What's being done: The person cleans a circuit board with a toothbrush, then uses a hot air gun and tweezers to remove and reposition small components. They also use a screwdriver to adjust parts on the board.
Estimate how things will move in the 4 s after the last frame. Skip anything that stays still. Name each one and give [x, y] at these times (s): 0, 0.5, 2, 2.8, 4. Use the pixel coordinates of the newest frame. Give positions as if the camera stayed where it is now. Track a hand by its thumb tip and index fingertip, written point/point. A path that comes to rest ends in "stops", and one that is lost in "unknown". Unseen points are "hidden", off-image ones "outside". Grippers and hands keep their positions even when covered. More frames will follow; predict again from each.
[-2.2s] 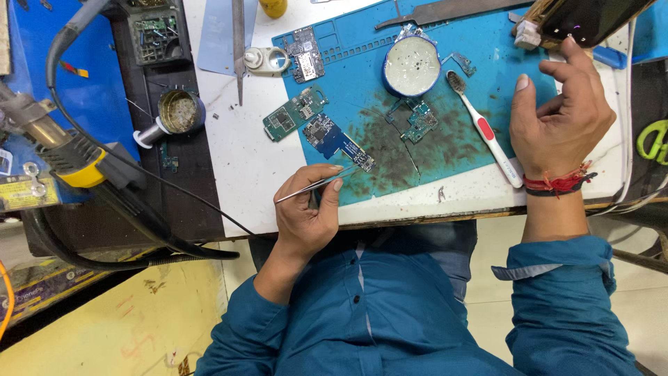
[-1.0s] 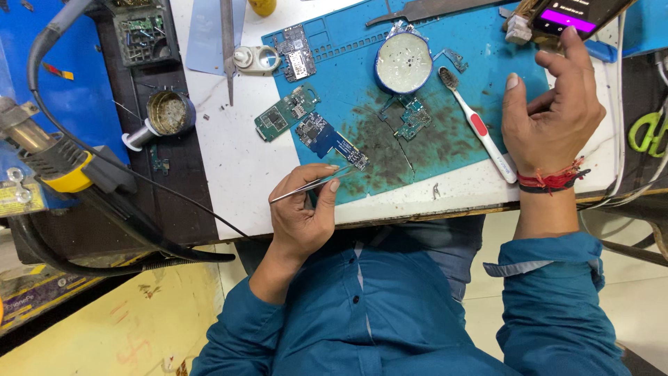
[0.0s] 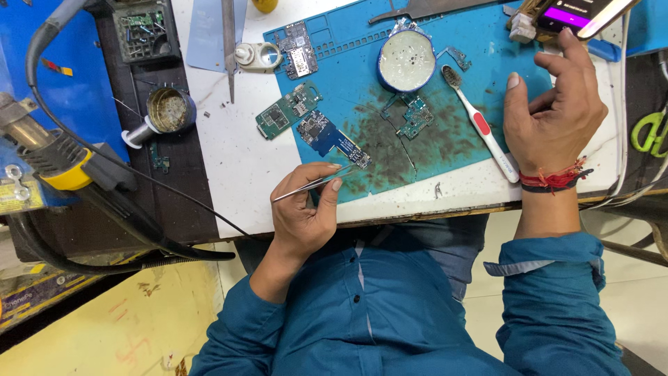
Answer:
white and red toothbrush: [480, 123] [480, 123] [480, 123] [480, 123] [430, 173]
right hand: [520, 86]/[537, 68] [523, 84]/[538, 63] [537, 78]/[552, 60] [551, 78]/[559, 61] [417, 185]/[401, 165]

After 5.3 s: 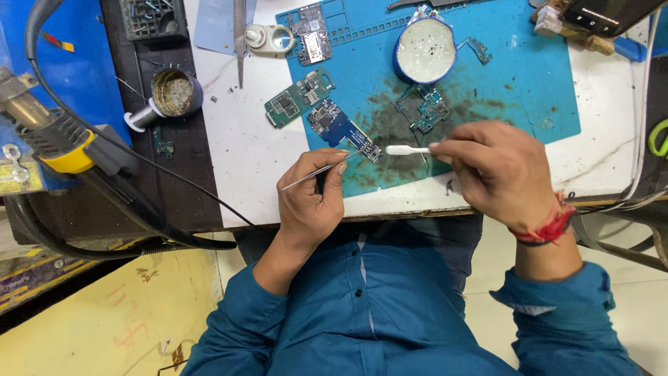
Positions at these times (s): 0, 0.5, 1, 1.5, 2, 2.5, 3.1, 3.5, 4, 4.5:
metal tweezers: [316, 172] [317, 172] [316, 171] [294, 171] [289, 139] [279, 162] [259, 156] [291, 143] stops
white and red toothbrush: [461, 150] [448, 142] [448, 139] [446, 151] [422, 171] [408, 169] [420, 149] [442, 151] [423, 152] [406, 164]
blue L-shaped circuit board: [341, 128] [341, 128] [339, 124] [327, 134] [325, 117] [330, 116] [330, 116] [330, 116] [338, 102] [346, 98]
left hand: [341, 162]/[339, 157] [341, 162]/[339, 157] [340, 162]/[336, 156] [322, 163]/[317, 152] [314, 136]/[312, 125] [294, 158]/[291, 153] [282, 149]/[277, 142] [314, 136]/[314, 134] [318, 132]/[314, 128] [318, 138]/[313, 134]
right hand: [449, 163]/[433, 149] [439, 154]/[415, 145] [432, 154]/[406, 144] [423, 155]/[417, 147] [394, 176]/[383, 167] [365, 173]/[364, 148] [381, 152]/[379, 118] [413, 151]/[405, 142] [394, 150]/[378, 140] [379, 160]/[361, 138]

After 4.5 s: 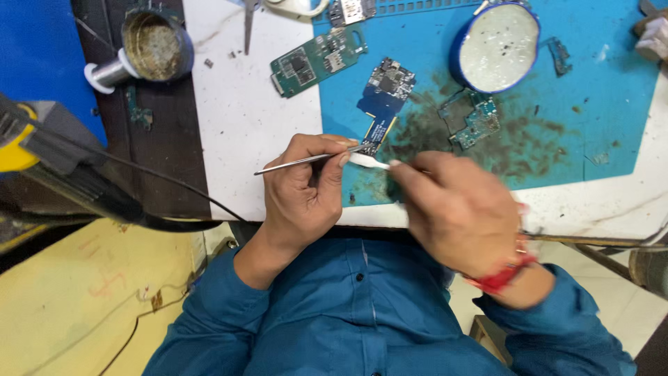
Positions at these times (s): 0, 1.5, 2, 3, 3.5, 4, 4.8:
metal tweezers: [307, 160] [405, 198] [402, 195] [393, 273] [371, 286] [493, 262] [452, 219]
white and red toothbrush: [433, 184] [509, 144] stops
blue L-shaped circuit board: [383, 104] [363, 126] [367, 121] [377, 123] stops
black and yellow hot air gun: [31, 162] [31, 162] [31, 162] [266, 191] [382, 252] [240, 249] [274, 157]
left hand: [343, 154]/[338, 148] [393, 252]/[364, 185] [158, 228]/[101, 220] [261, 271]/[223, 255] [332, 313]/[309, 248] [137, 289]/[176, 236] [294, 134]/[284, 154]
right hand: [412, 191]/[396, 164] [399, 184]/[390, 165] [381, 185]/[387, 161] [370, 264]/[365, 251] [349, 260]/[347, 257] [496, 268]/[472, 198] [425, 199]/[442, 197]

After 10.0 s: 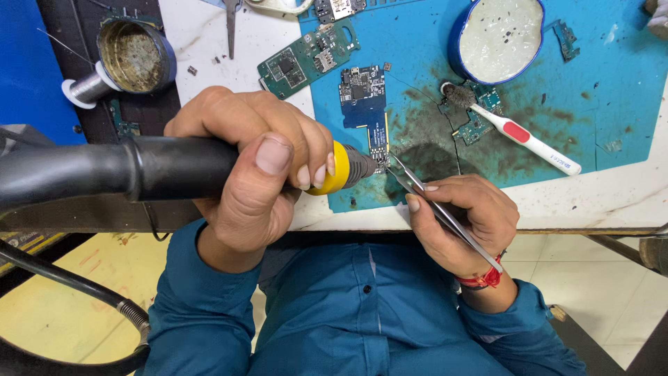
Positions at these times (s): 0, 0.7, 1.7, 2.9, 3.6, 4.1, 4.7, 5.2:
left hand: [276, 143]/[268, 163] [275, 145]/[267, 164] [278, 148]/[271, 165] [276, 151]/[269, 167] [275, 153]/[268, 169] [272, 152]/[266, 168] [274, 155]/[265, 166] [274, 158]/[266, 170]

